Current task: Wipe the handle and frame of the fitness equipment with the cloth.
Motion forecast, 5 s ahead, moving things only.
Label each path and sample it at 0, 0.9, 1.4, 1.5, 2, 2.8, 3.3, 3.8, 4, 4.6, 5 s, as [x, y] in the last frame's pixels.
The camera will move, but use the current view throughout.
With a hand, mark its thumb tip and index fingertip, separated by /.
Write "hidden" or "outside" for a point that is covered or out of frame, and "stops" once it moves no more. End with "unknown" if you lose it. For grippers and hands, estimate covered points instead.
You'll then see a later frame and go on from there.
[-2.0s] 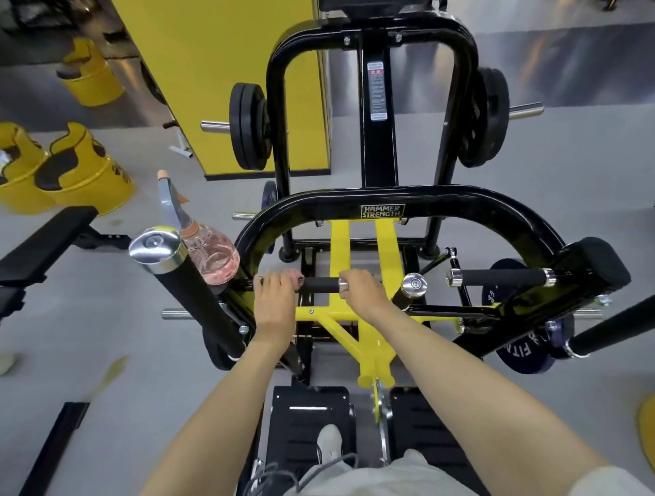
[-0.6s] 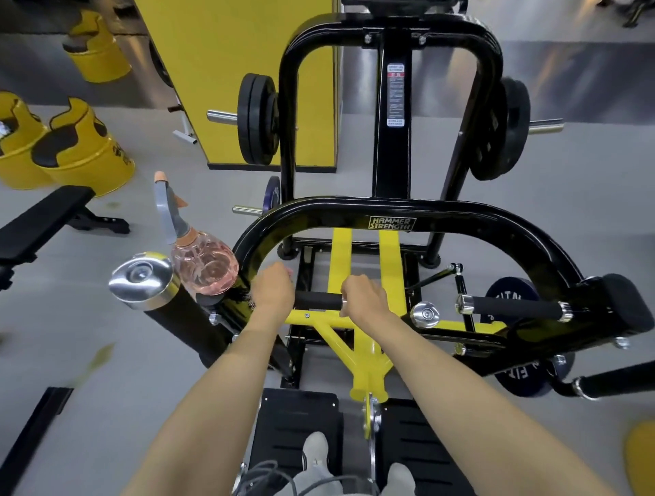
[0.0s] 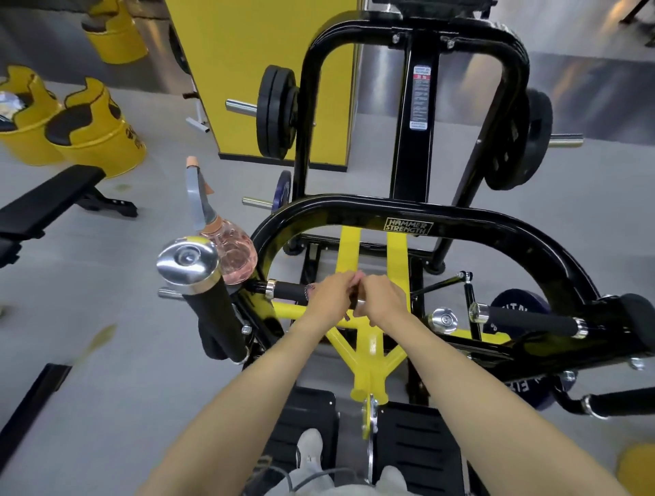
pink cleaning cloth: [334, 286] [289, 301] [348, 327] [308, 315] [351, 321] [292, 302] [319, 328] [381, 302] [375, 311] [340, 294] [290, 285]
left hand: [348, 285]/[359, 288] [267, 303]/[266, 293] [327, 312]/[337, 312] [300, 310]/[293, 306] [341, 311]/[350, 303] [288, 305]/[289, 285] [309, 324]/[322, 317] [376, 309]/[371, 299] [379, 311]/[367, 308] [347, 329]/[356, 325] [298, 279]/[302, 290]
right hand: [359, 313]/[360, 301] [360, 309]/[361, 302] [369, 303]/[366, 302] [361, 310]/[363, 305] [370, 305]/[360, 298] [365, 306]/[364, 301] [369, 324]/[363, 286] [377, 333]/[370, 312] [376, 336]/[374, 312] [364, 342]/[363, 330] [356, 300]/[344, 285]

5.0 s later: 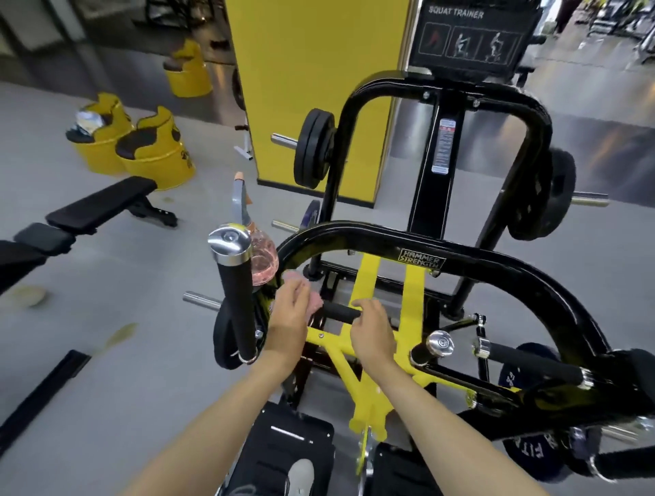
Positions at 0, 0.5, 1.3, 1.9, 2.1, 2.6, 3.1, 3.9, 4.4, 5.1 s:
pink cleaning cloth: [304, 290] [302, 290] [300, 294] [282, 299] [298, 311] [298, 297] [299, 307] [300, 337] [327, 374] [333, 379]
left hand: [312, 286]/[314, 297] [306, 293]/[302, 299] [300, 305]/[289, 281] [295, 294]/[285, 301] [277, 285]/[294, 289] [287, 286]/[290, 285] [284, 282]/[291, 289] [294, 302]/[299, 305] [336, 351]/[336, 351] [340, 355]/[352, 344]
right hand: [362, 316]/[353, 301] [341, 311]/[332, 304] [339, 311]/[331, 303] [338, 311]/[331, 304] [341, 312]/[332, 301] [336, 315]/[329, 295] [340, 313]/[331, 300] [316, 346]/[317, 294] [318, 377]/[304, 354] [334, 376]/[331, 361]

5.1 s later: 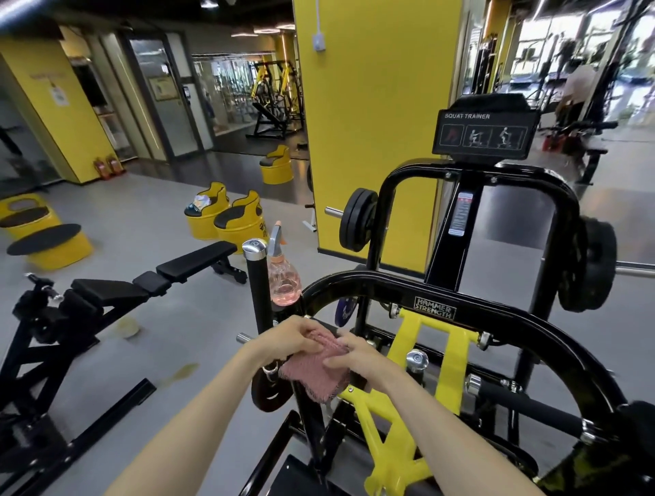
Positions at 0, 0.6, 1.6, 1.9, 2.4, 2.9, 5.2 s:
pink cleaning cloth: [317, 366] [322, 345] [302, 334] [300, 337] [298, 353] [286, 372] hidden
pink spray bottle with grey nozzle: [283, 276] [283, 276] [283, 276] [285, 283] [330, 313] [316, 360] [326, 353]
left hand: [323, 347]/[334, 340] [328, 334]/[334, 326] [295, 318]/[297, 317] [295, 323]/[295, 315] [298, 334]/[304, 330] [285, 353]/[295, 350] unknown
right hand: [318, 364]/[320, 356] [326, 335]/[321, 336] [263, 268]/[294, 230] [264, 258]/[280, 234] [314, 276]/[313, 271] [292, 320]/[293, 317] [321, 314]/[322, 326]

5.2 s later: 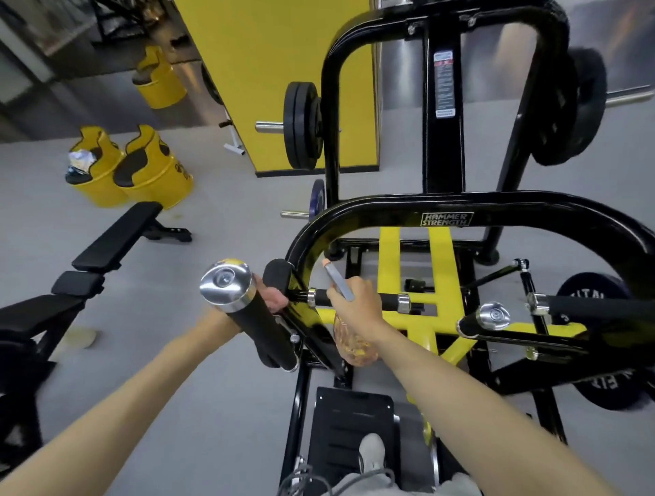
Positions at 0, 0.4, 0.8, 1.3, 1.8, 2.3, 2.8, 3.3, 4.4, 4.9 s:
pink cleaning cloth: hidden [290, 268] [300, 289] [291, 255] [249, 266] [254, 283] [264, 313] [292, 410] [292, 322] [306, 331]
pink spray bottle with grey nozzle: [353, 327] [352, 330] [354, 331] [354, 332] [346, 336] [348, 340] [343, 339] [352, 333] [359, 330] [357, 331]
right hand: [332, 287]/[344, 305] [333, 290]/[342, 306] [333, 287]/[345, 304] [335, 290]/[344, 305] [333, 298]/[340, 307] [340, 303]/[338, 306] [334, 295]/[336, 312] [334, 299]/[341, 314] [339, 294]/[348, 309] [345, 304]/[348, 309]

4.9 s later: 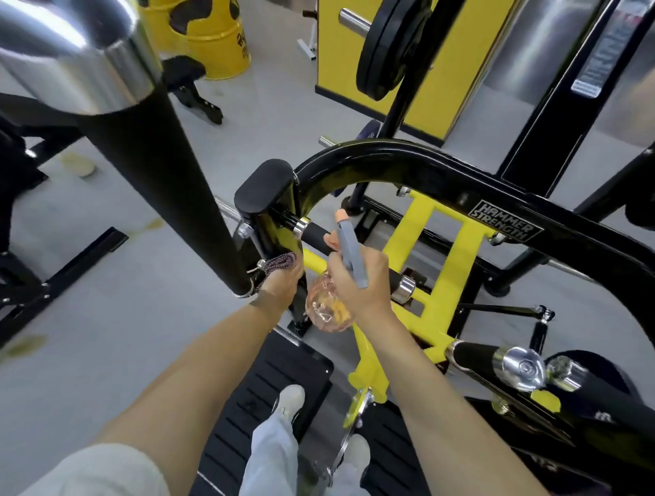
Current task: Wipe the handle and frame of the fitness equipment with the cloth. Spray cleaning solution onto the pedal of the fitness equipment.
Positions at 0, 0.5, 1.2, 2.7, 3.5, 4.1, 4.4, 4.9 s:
pink cleaning cloth: [280, 263] [270, 260] [256, 241] [253, 353] [207, 436] outside outside [208, 451]
pink spray bottle with grey nozzle: [333, 291] [332, 290] [337, 295] [284, 391] [217, 465] outside [225, 486] [234, 442]
left hand: [287, 286]/[306, 264] [283, 286]/[297, 262] [281, 265]/[283, 240] [274, 337]/[277, 337] [221, 410]/[229, 414] [216, 459]/[222, 476] [230, 450]/[235, 473] [243, 433]/[236, 446]
right hand: [335, 254]/[335, 262] [334, 253]/[325, 250] [332, 252]/[334, 267] [277, 328]/[285, 360] [242, 394]/[234, 404] [240, 438]/[234, 476] [242, 434]/[269, 401] [236, 417]/[264, 404]

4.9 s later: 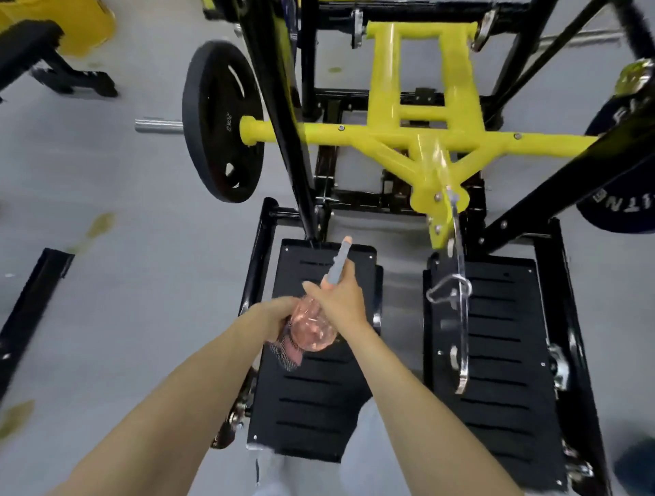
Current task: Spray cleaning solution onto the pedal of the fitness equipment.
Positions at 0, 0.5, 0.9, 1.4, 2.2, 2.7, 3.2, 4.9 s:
pink cleaning cloth: [288, 347] [268, 369] [270, 349] [272, 356] [256, 398] [252, 427] [253, 426] [327, 373]
pink spray bottle with grey nozzle: [316, 315] [287, 342] [292, 338] [315, 350] [295, 444] [272, 493] outside [402, 380]
left hand: [321, 307]/[320, 325] [269, 329]/[274, 346] [269, 327]/[269, 335] [272, 330]/[270, 340] [256, 371]/[256, 384] [254, 400]/[254, 413] [256, 399]/[255, 409] [330, 352]/[330, 360]
right hand: [303, 280]/[330, 258] [280, 318]/[286, 302] [283, 313]/[284, 308] [314, 325]/[316, 321] [289, 414]/[292, 407] [274, 458]/[273, 452] [285, 461]/[288, 457] [405, 368]/[407, 377]

